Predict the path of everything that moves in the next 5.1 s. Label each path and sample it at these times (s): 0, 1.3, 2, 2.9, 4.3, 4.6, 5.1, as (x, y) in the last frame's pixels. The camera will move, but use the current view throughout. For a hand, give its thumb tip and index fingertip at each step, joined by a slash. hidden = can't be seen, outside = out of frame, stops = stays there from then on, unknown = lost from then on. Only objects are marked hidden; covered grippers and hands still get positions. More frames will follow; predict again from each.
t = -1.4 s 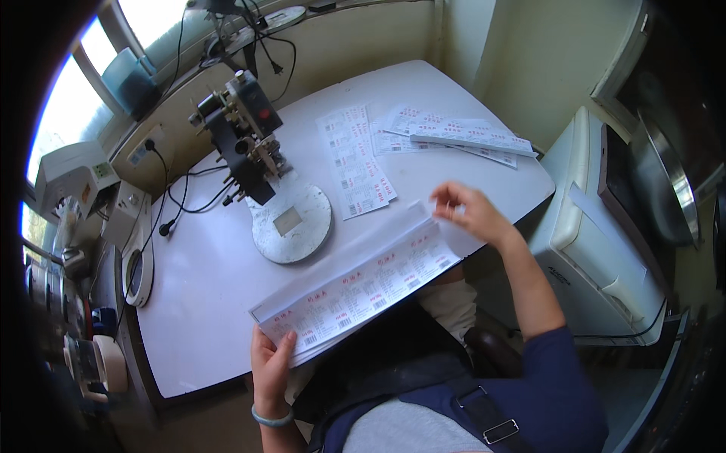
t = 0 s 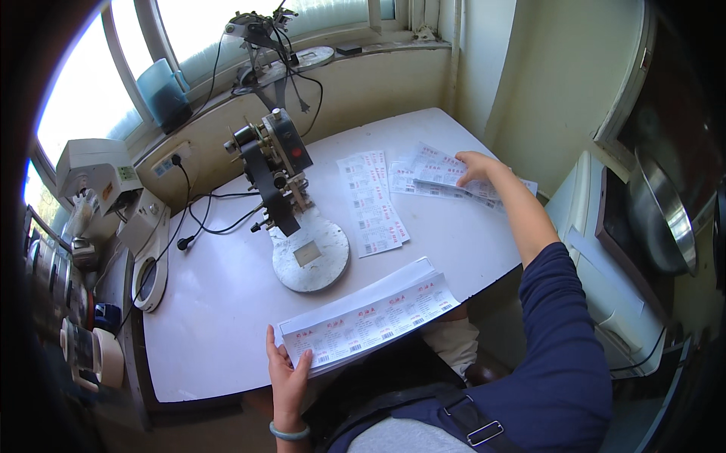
bundle of label sheets with red headings: (459, 180) (360, 263) (337, 249) (369, 252) (464, 208) (469, 211) (422, 256)
left hand: (307, 354)/(277, 329) (392, 304)/(389, 276) (374, 266)/(370, 234) (386, 248)/(392, 223) (405, 202)/(410, 188) (408, 201)/(415, 188) (359, 294)/(347, 250)
right hand: (460, 186)/(456, 160) (410, 256)/(405, 232) (458, 278)/(445, 234) (452, 262)/(466, 197) (507, 233)/(522, 221) (512, 237)/(527, 221) (510, 232)/(511, 201)

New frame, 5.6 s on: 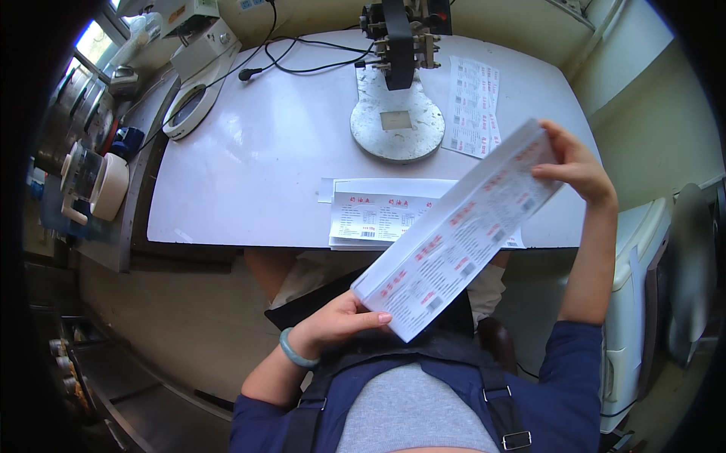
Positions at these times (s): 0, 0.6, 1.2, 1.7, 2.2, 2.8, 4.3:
bundle of label sheets with red headings: (459, 232) (569, 174) stops
thick stack of printed label sheets: (403, 213) (403, 213) (420, 226) (423, 225) (471, 184) (418, 224) (570, 184)
left hand: (387, 321)/(406, 290) (421, 300)/(442, 268) (432, 243)/(449, 255) (434, 249)/(451, 255) (436, 267)/(448, 266) (433, 246)/(454, 260) (434, 284)/(447, 278)
right hand: (535, 171)/(528, 125) (584, 214)/(611, 218) (463, 224)/(455, 176) (459, 241)/(450, 230) (519, 221)/(512, 184) (457, 226)/(447, 194) (571, 173)/(593, 171)

